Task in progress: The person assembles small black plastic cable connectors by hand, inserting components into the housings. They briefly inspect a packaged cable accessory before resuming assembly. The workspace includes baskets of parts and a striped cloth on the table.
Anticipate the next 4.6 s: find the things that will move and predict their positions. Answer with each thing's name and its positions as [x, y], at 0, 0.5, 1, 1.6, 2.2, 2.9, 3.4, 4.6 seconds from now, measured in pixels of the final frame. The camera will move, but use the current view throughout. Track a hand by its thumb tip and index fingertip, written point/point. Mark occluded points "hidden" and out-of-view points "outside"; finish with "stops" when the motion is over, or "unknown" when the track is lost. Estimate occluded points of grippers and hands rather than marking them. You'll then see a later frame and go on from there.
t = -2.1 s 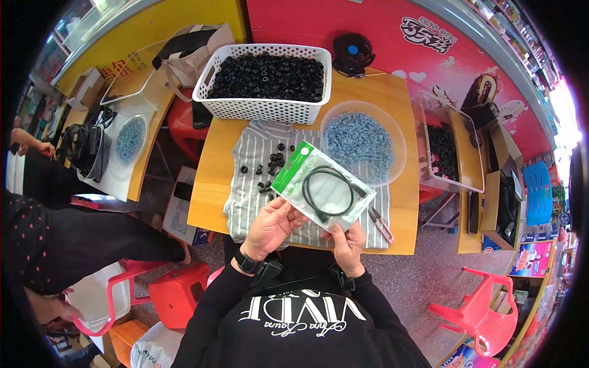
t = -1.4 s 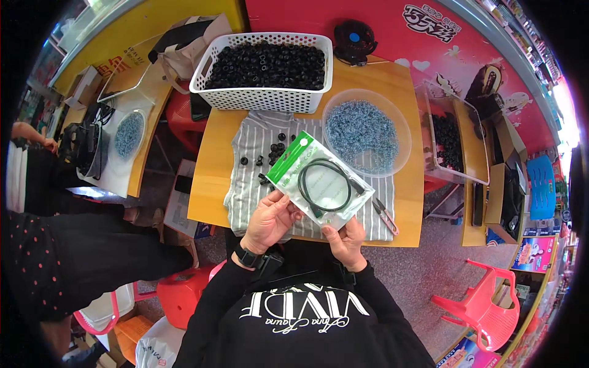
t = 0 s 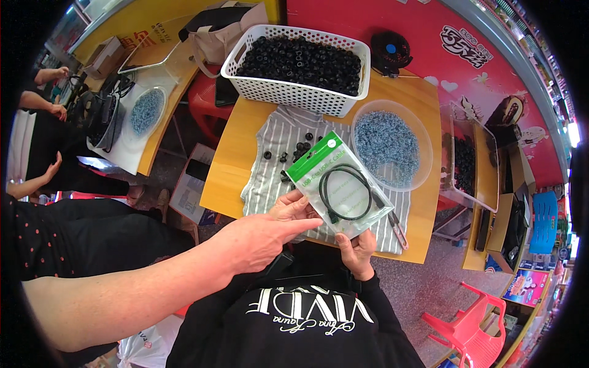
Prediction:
black cable in green and clear package: [340, 187] [339, 187] [340, 188] [341, 191] [336, 191] [325, 190] [327, 196] [325, 196]
left hand: [302, 199]/[314, 191] [302, 196]/[315, 187] [302, 196]/[314, 187] [304, 196]/[317, 188] [318, 217]/[324, 186] [309, 222]/[321, 195] [311, 226]/[322, 200] [315, 225]/[323, 202]
right hand: [336, 235]/[344, 224] [335, 236]/[344, 225] [334, 237]/[343, 223] [335, 239]/[343, 223] [321, 237]/[323, 223] [321, 239]/[330, 229] [324, 248]/[332, 229] [324, 245]/[333, 227]

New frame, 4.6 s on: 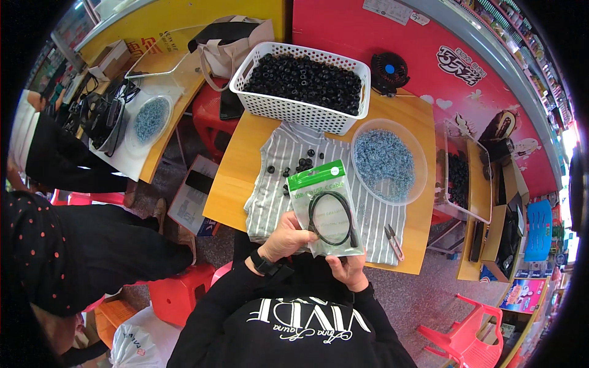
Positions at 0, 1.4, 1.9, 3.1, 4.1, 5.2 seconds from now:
black cable in green and clear package: [326, 209] [139, 159] [141, 148] stops
small black connector housing: [271, 169] [271, 169] [271, 169] [270, 170] [301, 229] [312, 243]
left hand: [315, 237]/[323, 215] [138, 170]/[138, 169] [138, 167]/[122, 176] [269, 175]/[268, 166] [299, 232]/[300, 223] [308, 239]/[311, 237]
right hand: [325, 256]/[333, 239] [337, 252]/[340, 231] [330, 249]/[336, 232] [337, 238]/[339, 231] [330, 240]/[329, 237] [315, 245]/[318, 243]

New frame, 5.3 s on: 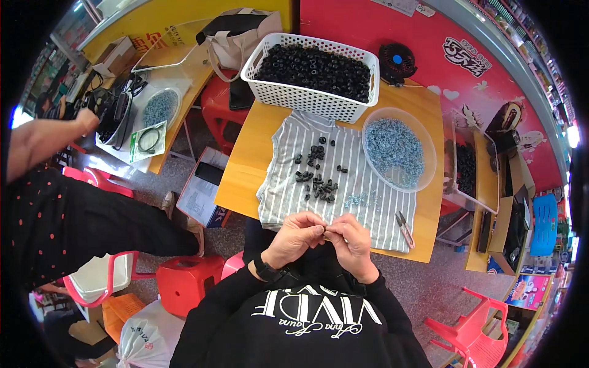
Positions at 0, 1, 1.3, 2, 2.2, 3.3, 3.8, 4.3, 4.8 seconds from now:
small black connector housing: [325, 228] [306, 213] [302, 215] [303, 211] [317, 218] [328, 227] [320, 226] [318, 225] [328, 224]
small black connector insert: hidden hidden hidden [311, 202] [326, 217] hidden hidden hidden hidden
left hand: [320, 226]/[322, 224] [298, 215]/[305, 205] [296, 216]/[303, 208] [297, 215]/[303, 206] [311, 219]/[318, 212] [320, 224]/[328, 217] [315, 223]/[322, 205] [315, 221]/[320, 210] [322, 221]/[331, 211]
right hand: [327, 232]/[330, 229] [325, 154]/[319, 146] [323, 166]/[316, 165] [318, 208]/[319, 204] [330, 223]/[333, 219] [332, 232]/[334, 232] [323, 234]/[320, 216] [319, 234]/[318, 221] [331, 231]/[325, 218]

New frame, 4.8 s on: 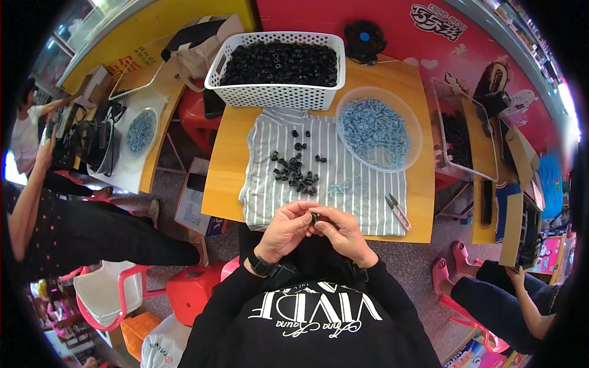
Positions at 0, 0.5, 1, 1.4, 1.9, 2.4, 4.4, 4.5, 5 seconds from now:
small black connector housing: [314, 217] [314, 217] [315, 216] [305, 216] [305, 214] [304, 214] [326, 227] [326, 225] [319, 222]
left hand: [307, 215]/[315, 203] [308, 216]/[316, 204] [308, 216]/[314, 200] [299, 215]/[302, 207] [298, 213]/[302, 208] [299, 214]/[302, 208] [319, 226]/[326, 205] [320, 225]/[326, 206] [313, 224]/[320, 218]
right hand: [317, 223]/[310, 212] [317, 224]/[312, 210] [315, 225]/[316, 214] [313, 229]/[317, 223] [313, 225]/[319, 222] [310, 224]/[318, 225] [324, 237]/[322, 218] [327, 232]/[332, 222] [320, 230]/[328, 229]

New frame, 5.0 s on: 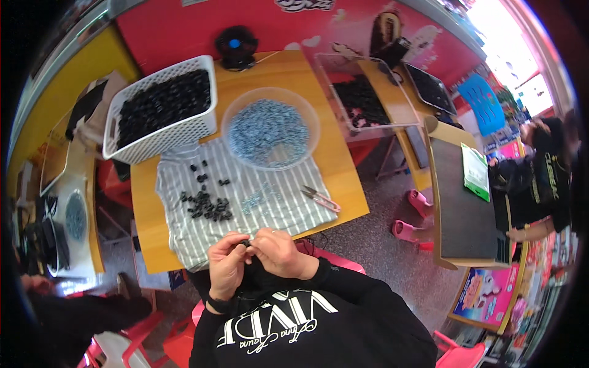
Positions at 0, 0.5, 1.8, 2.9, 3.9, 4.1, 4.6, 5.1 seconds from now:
small black connector housing: [247, 243] [240, 240] [241, 255] hidden hidden hidden hidden hidden
left hand: [243, 246]/[246, 238] [236, 244]/[239, 234] [240, 257]/[242, 235] [211, 235]/[218, 226] [214, 238]/[220, 227] [215, 238]/[221, 227] [219, 236]/[225, 224] [219, 234]/[226, 223]
right hand: [251, 250]/[256, 246] [244, 247]/[252, 244] [244, 267]/[246, 255] [450, 150]/[464, 133] [451, 250]/[456, 246] [453, 243]/[459, 238] [337, 265]/[338, 255] [336, 272]/[339, 262]

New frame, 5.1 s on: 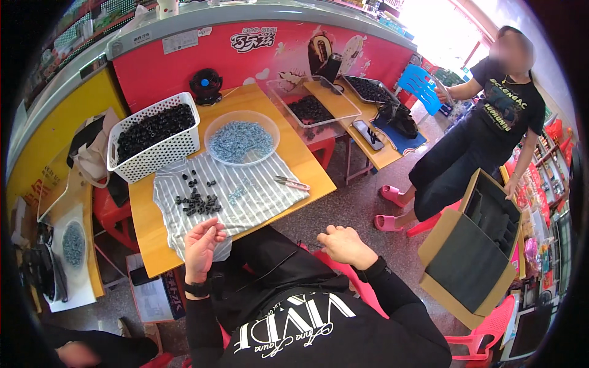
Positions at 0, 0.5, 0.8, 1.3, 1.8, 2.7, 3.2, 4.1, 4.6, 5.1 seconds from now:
left hand: [211, 229]/[216, 219] [210, 230]/[214, 220] [205, 233]/[209, 222] [203, 231]/[207, 221] [206, 226]/[211, 216] [208, 222]/[213, 213] [207, 221]/[212, 212] [206, 229]/[210, 219] [206, 232]/[209, 225] [221, 217]/[218, 208]
right hand: [326, 250]/[325, 241] [319, 242]/[318, 234] [317, 236]/[317, 228] [318, 244]/[318, 236] [317, 249]/[314, 241] [313, 257]/[310, 246] [316, 256]/[311, 245] [304, 231]/[299, 221] [304, 221]/[297, 211] [300, 219]/[294, 209]

